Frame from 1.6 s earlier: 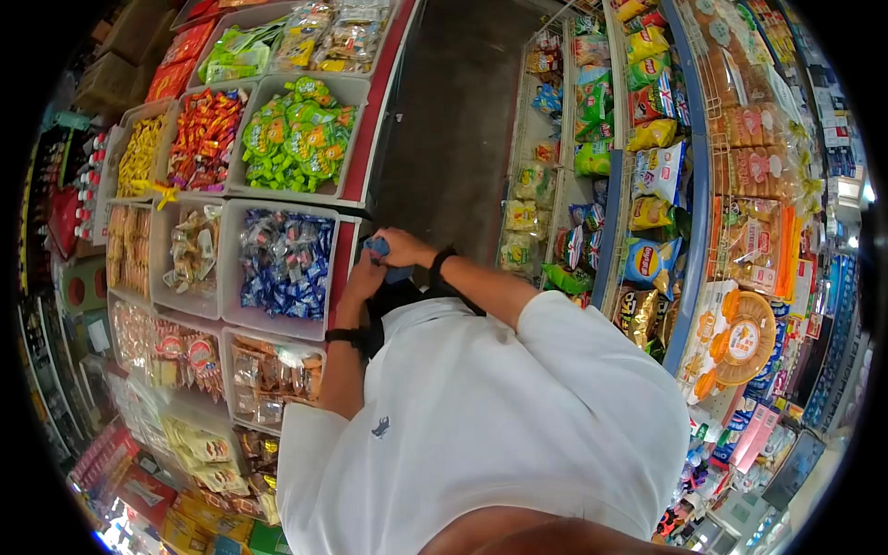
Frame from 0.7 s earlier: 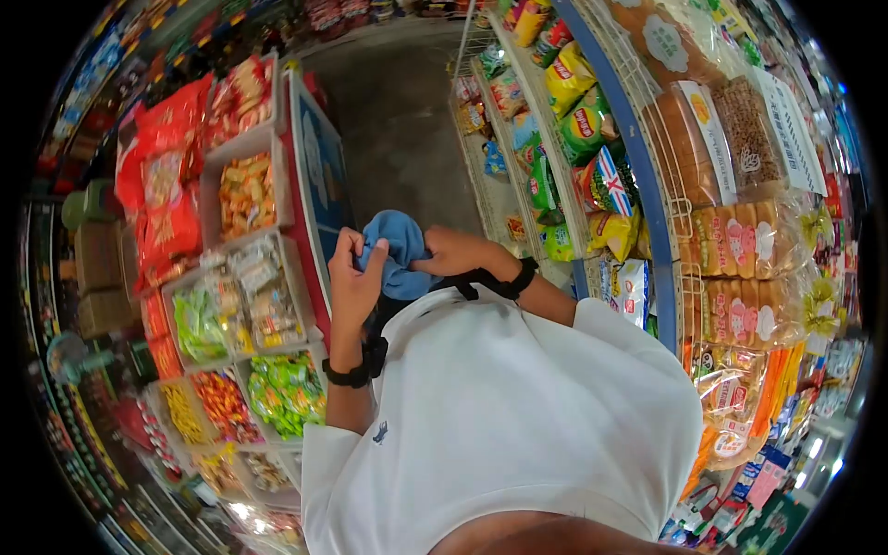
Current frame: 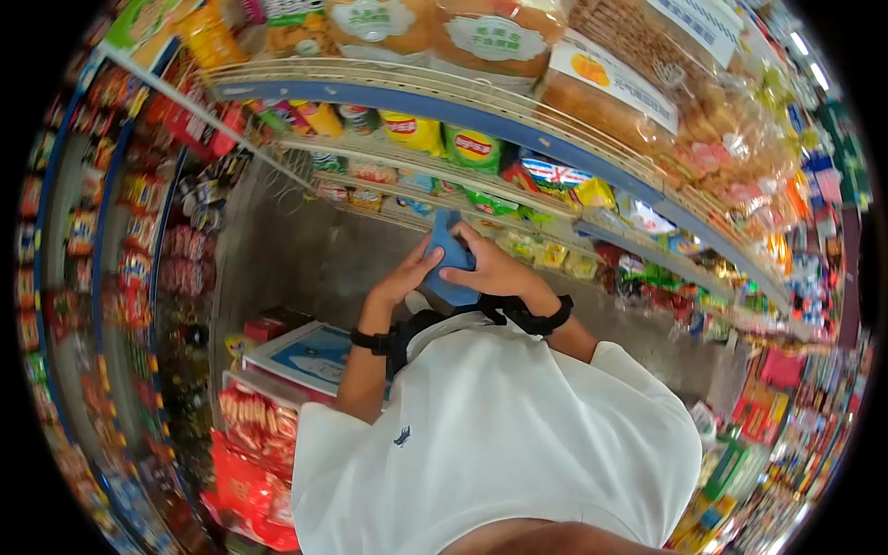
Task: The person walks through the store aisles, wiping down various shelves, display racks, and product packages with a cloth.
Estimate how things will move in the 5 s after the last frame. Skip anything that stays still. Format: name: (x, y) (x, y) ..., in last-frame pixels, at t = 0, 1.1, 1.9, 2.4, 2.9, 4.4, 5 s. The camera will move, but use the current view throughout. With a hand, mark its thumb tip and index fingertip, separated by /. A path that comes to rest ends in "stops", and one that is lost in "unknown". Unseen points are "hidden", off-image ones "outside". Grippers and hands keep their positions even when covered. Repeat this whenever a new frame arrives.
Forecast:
blue cleaning cloth: (450, 259) (608, 186) (287, 101) (387, 108) (464, 124) (337, 114) (464, 128)
left hand: (437, 243)/(444, 232) (587, 192)/(595, 208) (283, 115)/(288, 103) (377, 131)/(367, 98) (430, 140)/(434, 108) (326, 123)/(318, 96) (421, 155)/(428, 123)
right hand: (445, 273)/(449, 237) (603, 196)/(626, 177) (294, 120)/(292, 86) (372, 154)/(390, 121) (441, 155)/(475, 139) (325, 160)/(342, 132) (442, 142)/(480, 118)

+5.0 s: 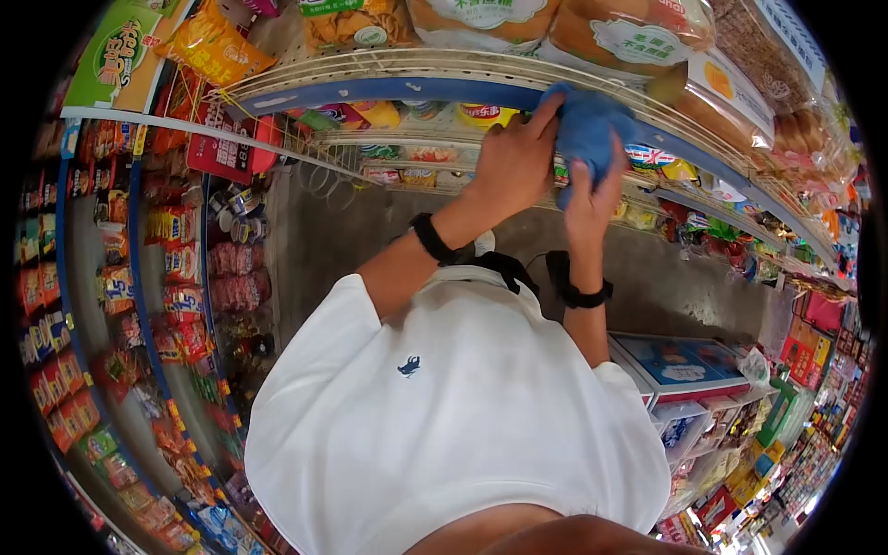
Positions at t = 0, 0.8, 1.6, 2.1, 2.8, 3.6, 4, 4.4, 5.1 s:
blue cleaning cloth: (591, 130) (323, 102) (432, 89) (297, 100) (359, 91) (235, 121) (256, 144) (312, 111) (374, 97)
left hand: (540, 159)/(546, 122) (319, 143)/(318, 111) (433, 151)/(418, 95) (335, 144)/(312, 109) (399, 149)/(378, 102) (280, 141)/(275, 128) (304, 165)/(290, 142) (329, 141)/(309, 97) (376, 126)/(378, 68)
right hand: (574, 150)/(606, 119) (319, 132)/(327, 94) (402, 107)/(432, 81) (274, 129)/(292, 90) (345, 118)/(370, 79) (220, 153)/(228, 110) (268, 162)/(259, 143) (310, 127)/(310, 86) (371, 114)/(390, 89)

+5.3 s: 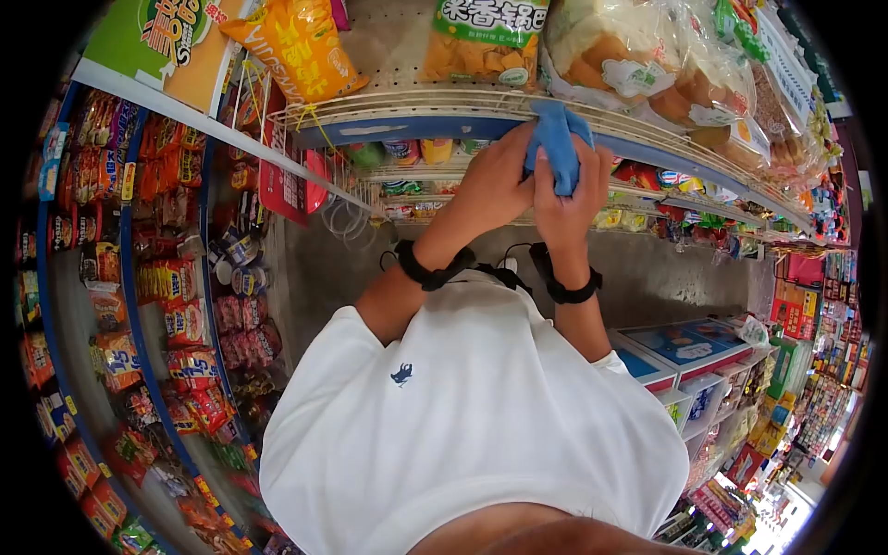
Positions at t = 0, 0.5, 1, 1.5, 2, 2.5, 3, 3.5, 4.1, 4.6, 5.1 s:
blue cleaning cloth: (558, 140) (403, 111) (592, 126) (527, 99) (639, 134) (667, 153) (566, 131) (626, 147) (504, 124) (622, 135) (693, 163)
left hand: (534, 166)/(534, 125) (418, 140)/(384, 117) (572, 187)/(572, 147) (507, 180)/(496, 136) (630, 189)/(632, 154) (639, 207)/(645, 171) (543, 185)/(533, 148) (634, 187)/(652, 143) (501, 158)/(510, 114) (618, 157)/(642, 125) (686, 176)/(691, 149)
right hand: (536, 144)/(559, 124) (439, 108)/(436, 89) (599, 144)/(607, 108) (518, 132)/(541, 87) (642, 154)/(660, 124) (659, 168)/(677, 140) (557, 154)/(566, 105) (646, 155)/(657, 128) (526, 138)/(536, 102) (639, 155)/(648, 128) (698, 189)/(712, 162)

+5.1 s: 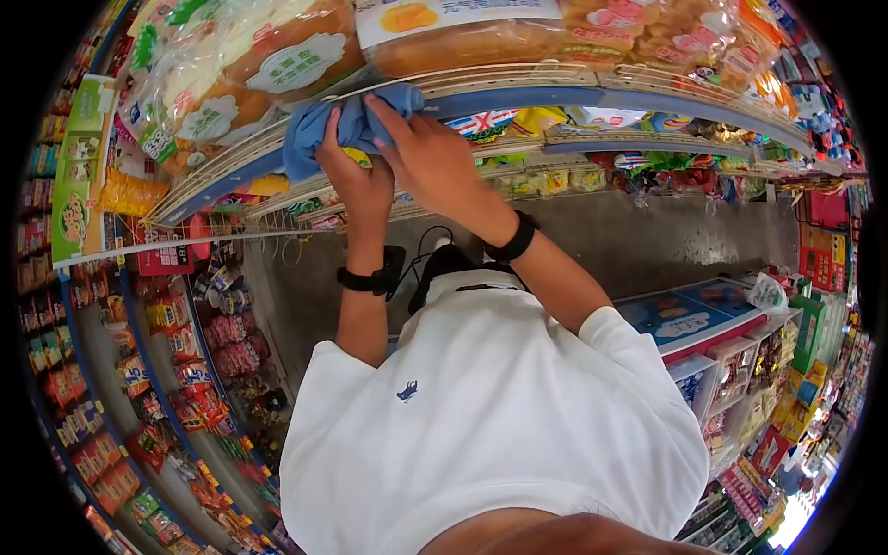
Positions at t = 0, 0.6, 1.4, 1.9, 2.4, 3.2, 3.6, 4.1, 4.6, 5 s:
blue cleaning cloth: (348, 123) (374, 115) (559, 96) (421, 122) (476, 117) (643, 112) (719, 123) (669, 102) (644, 121) (706, 125)
left hand: (377, 136)/(337, 109) (401, 133)/(384, 101) (560, 113)/(557, 77) (426, 128)/(398, 104) (499, 135)/(496, 102) (654, 127)/(651, 100) (721, 139)/(728, 116) (678, 137)/(677, 119) (649, 126)/(648, 102) (710, 130)/(710, 107)
right hand: (387, 145)/(382, 100) (416, 145)/(415, 112) (604, 125)/(610, 102) (484, 154)/(484, 128) (535, 163)/(538, 146) (681, 156)/(680, 154) (737, 153)/(735, 156) (691, 127)/(702, 103) (680, 130)/(648, 138) (729, 135)/(698, 130)

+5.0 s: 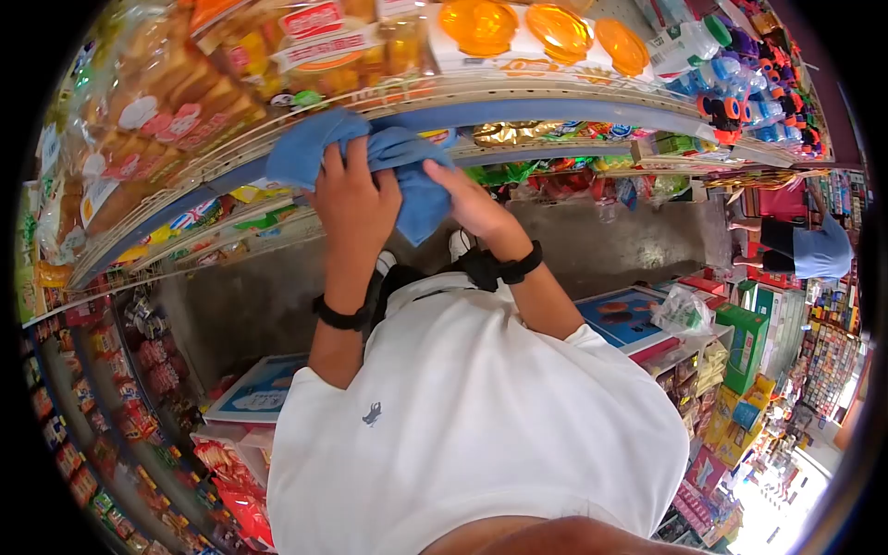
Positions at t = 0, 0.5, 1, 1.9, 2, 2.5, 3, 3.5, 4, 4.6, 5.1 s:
blue cleaning cloth: (375, 157) (543, 124) (462, 115) (470, 117) (501, 113) (613, 114) (619, 112) (530, 124) (618, 126) (701, 137) (672, 166)
left hand: (377, 163)/(365, 130) (544, 150)/(543, 120) (477, 166)/(471, 129) (498, 149)/(491, 125) (528, 145)/(524, 121) (629, 144)/(629, 126) (622, 150)/(622, 126) (537, 146)/(528, 112) (623, 146)/(619, 119) (707, 154)/(712, 139) (673, 190)/(681, 174)
right hand: (426, 157)/(402, 158) (592, 150)/(573, 129) (482, 159)/(505, 119) (502, 147)/(514, 107) (533, 143)/(545, 105) (632, 146)/(642, 118) (636, 150)/(654, 118) (565, 174)/(574, 133) (643, 177)/(649, 142) (695, 176)/(707, 155) (681, 192)/(688, 172)

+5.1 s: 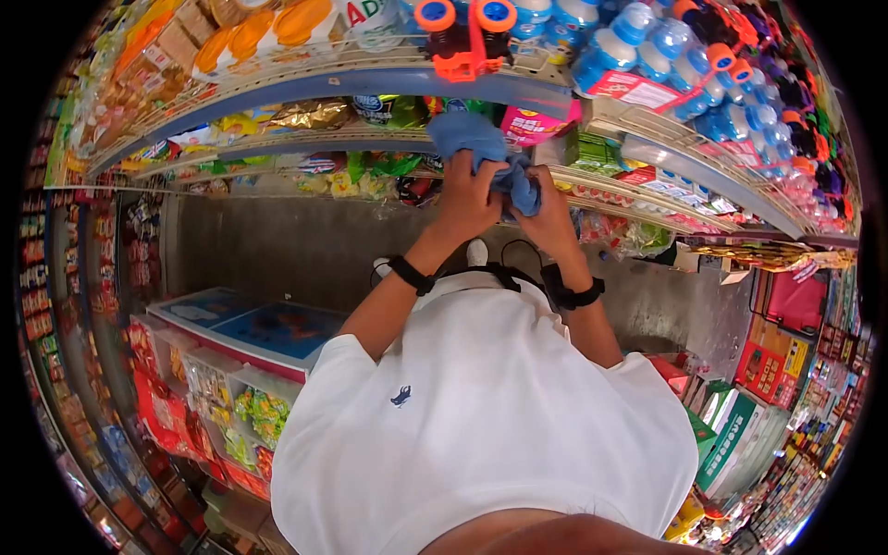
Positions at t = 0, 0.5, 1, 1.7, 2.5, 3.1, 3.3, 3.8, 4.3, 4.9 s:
blue cleaning cloth: (486, 153) (366, 93) (246, 95) (173, 201) (132, 218) (98, 212) (102, 217) (87, 223) (86, 196) (83, 172)
left hand: (489, 188)/(496, 164) (375, 101)/(346, 76) (293, 122)/(264, 105) (180, 218)/(191, 209) (135, 231)/(139, 236) (98, 224)/(96, 216) (106, 228)/(108, 226) (99, 222)/(97, 218) (82, 199)/(85, 190) (83, 165)/(82, 162)
right hand: (508, 194)/(524, 167) (420, 111)/(437, 89) (288, 130)/(286, 93) (175, 213)/(164, 191) (122, 208)/(117, 206) (102, 203)/(101, 201) (98, 209)/(97, 209) (81, 221)/(77, 225) (88, 199)/(90, 195) (83, 174)/(86, 164)

